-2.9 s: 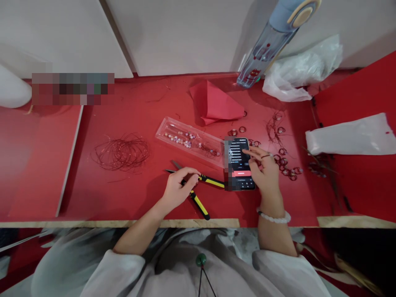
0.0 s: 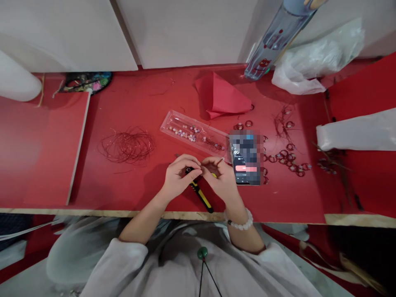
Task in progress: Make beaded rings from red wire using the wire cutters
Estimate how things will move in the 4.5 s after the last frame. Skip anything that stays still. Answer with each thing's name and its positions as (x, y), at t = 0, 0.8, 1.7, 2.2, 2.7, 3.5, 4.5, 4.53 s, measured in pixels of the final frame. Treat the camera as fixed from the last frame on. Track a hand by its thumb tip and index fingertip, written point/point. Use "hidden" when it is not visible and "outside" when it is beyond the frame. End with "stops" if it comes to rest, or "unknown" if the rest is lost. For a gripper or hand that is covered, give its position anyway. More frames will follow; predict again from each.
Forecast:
left hand: (203, 171)/(199, 172) (203, 178)/(199, 169) (205, 177)/(201, 169) (206, 176)/(201, 170) (198, 177)/(203, 181) (201, 169)/(198, 176) (205, 172)/(200, 175) (205, 172)/(200, 174)
right hand: (199, 167)/(200, 166) (202, 169)/(202, 171) (202, 172)/(201, 176) (201, 174)/(205, 178) (203, 171)/(207, 177) (203, 174)/(197, 178) (206, 168)/(206, 171) (206, 168)/(206, 171)

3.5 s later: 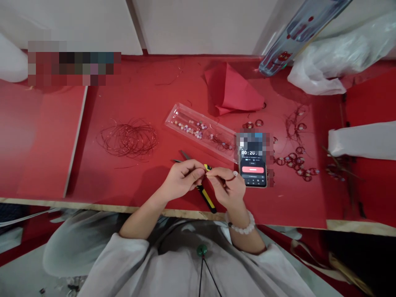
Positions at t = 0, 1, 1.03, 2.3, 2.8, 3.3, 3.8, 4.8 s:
red wire ring with bead: (206, 172) (209, 170) (210, 170) (198, 167) (215, 179) (215, 178) (213, 176) (197, 191)
left hand: (211, 170)/(204, 176) (213, 173)/(207, 174) (213, 172)/(207, 173) (194, 165)/(191, 166) (219, 183)/(207, 184) (217, 180)/(206, 183) (215, 179)/(207, 182) (200, 188)/(188, 189)
right hand: (210, 174)/(203, 178) (213, 168)/(213, 171) (214, 168)/(213, 171) (215, 169)/(215, 179) (222, 152)/(217, 161) (220, 152)/(216, 160) (215, 155)/(209, 161) (196, 196)/(196, 193)

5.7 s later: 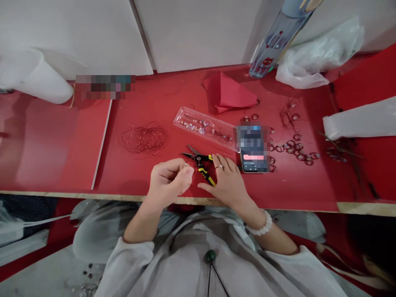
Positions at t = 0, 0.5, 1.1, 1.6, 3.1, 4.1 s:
black and yellow wire cutters: (206, 164) (214, 173) (220, 188) (220, 189) (222, 182) (222, 176)
red wire ring with bead: (189, 167) (179, 165) (205, 164) (211, 166) (211, 160) (210, 153)
left hand: (191, 167)/(178, 189) (183, 166)/(168, 194) (207, 165)/(191, 191) (210, 167)/(189, 184) (216, 160)/(194, 179) (213, 152)/(194, 170)
right hand: (200, 181)/(212, 156) (214, 189)/(212, 164) (212, 198)/(208, 187) (211, 198)/(208, 190) (214, 195)/(214, 192) (216, 189)/(215, 187)

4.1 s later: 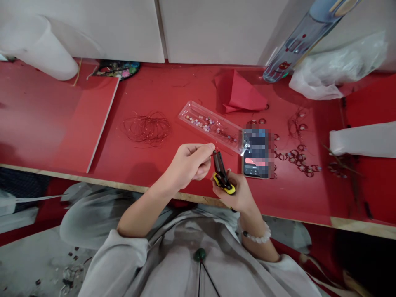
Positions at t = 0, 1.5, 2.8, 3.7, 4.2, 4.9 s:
black and yellow wire cutters: (222, 175) (223, 184) (204, 162) (217, 179) (212, 187) (215, 183)
red wire ring with bead: (215, 149) (215, 152) (210, 171) (190, 166) (189, 158) (198, 164)
left hand: (219, 148)/(196, 165) (214, 154)/(202, 165) (214, 176)/(202, 186) (187, 162)/(191, 176) (189, 155)/(189, 177) (200, 161)/(195, 184)
right hand: (213, 188)/(214, 185) (216, 198)/(214, 196) (215, 174)/(211, 181) (217, 190)/(215, 168) (208, 197)/(201, 180) (208, 189)/(206, 169)

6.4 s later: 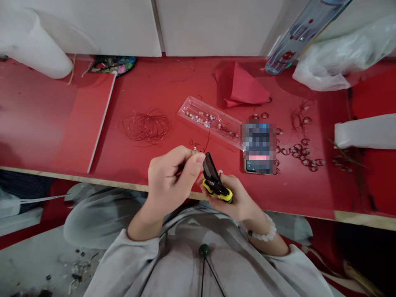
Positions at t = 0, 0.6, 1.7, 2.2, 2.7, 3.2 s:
red wire ring with bead: (197, 149) (195, 149) (199, 152) (200, 151) (196, 152) (195, 161)
left hand: (203, 151)/(193, 177) (199, 149)/(193, 172) (201, 158)/(191, 174) (202, 158)/(191, 174) (193, 157)/(198, 175) (197, 166)/(199, 181)
right hand: (206, 201)/(202, 191) (210, 198)/(200, 187) (216, 199)/(213, 198) (217, 199)/(213, 196) (216, 198)/(205, 176) (214, 177)/(214, 159)

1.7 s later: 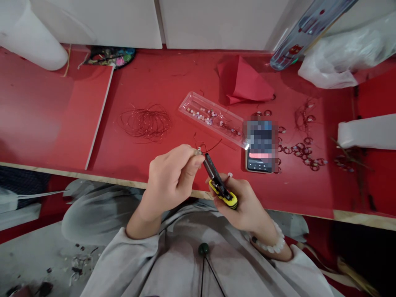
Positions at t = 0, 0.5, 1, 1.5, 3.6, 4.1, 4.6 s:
black and yellow wire cutters: (219, 184) (220, 184) (218, 180) (214, 170) stops
red wire ring with bead: (201, 149) (202, 149) (198, 150) (197, 159) (225, 192) (223, 182) (231, 191)
left hand: (204, 156)/(192, 172) (205, 156)/(193, 172) (196, 155)/(199, 173) (200, 165)/(201, 180) unknown
right hand: (217, 198)/(214, 197) (218, 198)/(214, 195) (216, 197)/(205, 174) (215, 175)/(216, 157) (230, 196)/(228, 198) (239, 189)/(243, 180) (240, 196)/(232, 207)

